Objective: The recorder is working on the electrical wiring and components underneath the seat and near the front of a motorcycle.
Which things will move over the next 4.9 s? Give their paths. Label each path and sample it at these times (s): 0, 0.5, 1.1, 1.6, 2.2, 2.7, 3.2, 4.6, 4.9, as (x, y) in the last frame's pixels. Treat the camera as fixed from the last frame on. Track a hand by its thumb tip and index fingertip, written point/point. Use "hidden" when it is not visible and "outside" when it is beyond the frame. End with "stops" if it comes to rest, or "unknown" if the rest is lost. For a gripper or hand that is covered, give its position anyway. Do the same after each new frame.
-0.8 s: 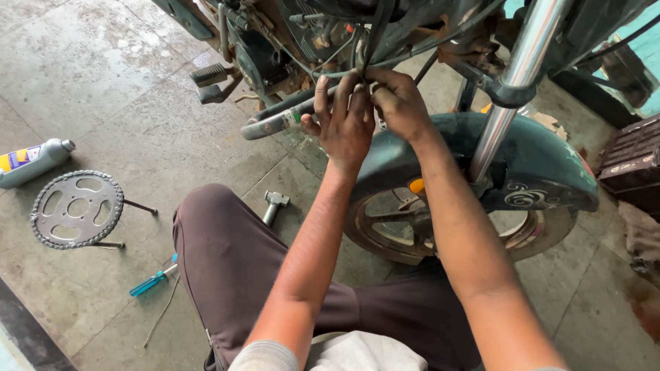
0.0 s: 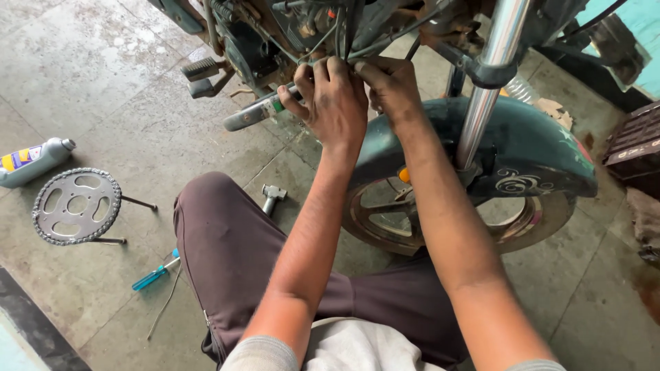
black motorcycle cable bundle: (346, 39) (343, 39) (345, 44) (344, 48) (343, 43) (341, 47) (353, 45) (354, 53) (354, 51)
left hand: (347, 66)/(335, 63) (346, 72)/(341, 62) (352, 69)/(324, 25) (337, 79)/(336, 40) (336, 76)/(332, 37) (337, 77)/(328, 49) (336, 78)/(342, 61) (343, 64)/(340, 62) (344, 62)/(341, 59)
right hand: (358, 62)/(351, 65) (359, 64)/(350, 68) (353, 71)/(350, 59) (348, 73)/(349, 66) (348, 74)/(353, 67) (343, 73)/(346, 69) (343, 79)/(352, 81) (346, 89)/(353, 86) (342, 94)/(352, 97)

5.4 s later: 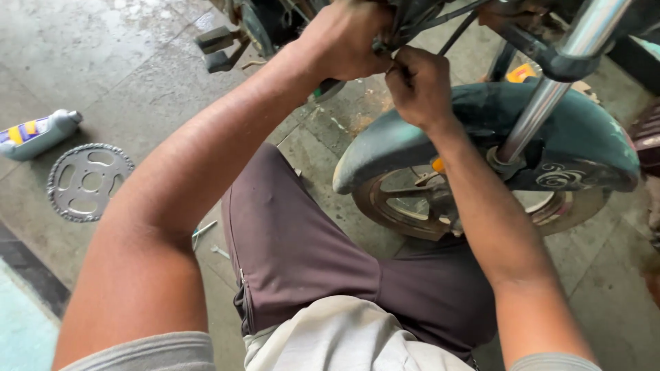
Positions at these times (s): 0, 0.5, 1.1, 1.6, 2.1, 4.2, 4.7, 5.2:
black motorcycle cable bundle: (399, 29) (396, 29) (396, 29) (400, 24) (396, 15) hidden hidden hidden
left hand: (384, 67)/(382, 40) (386, 59)/(372, 28) (385, 39)/(376, 40) (383, 33)/(369, 37) (379, 66)/(348, 57) unknown
right hand: (393, 67)/(401, 78) (398, 65)/(407, 76) (381, 76)/(394, 76) (383, 74)/(394, 73) (397, 75)/(409, 74) unknown

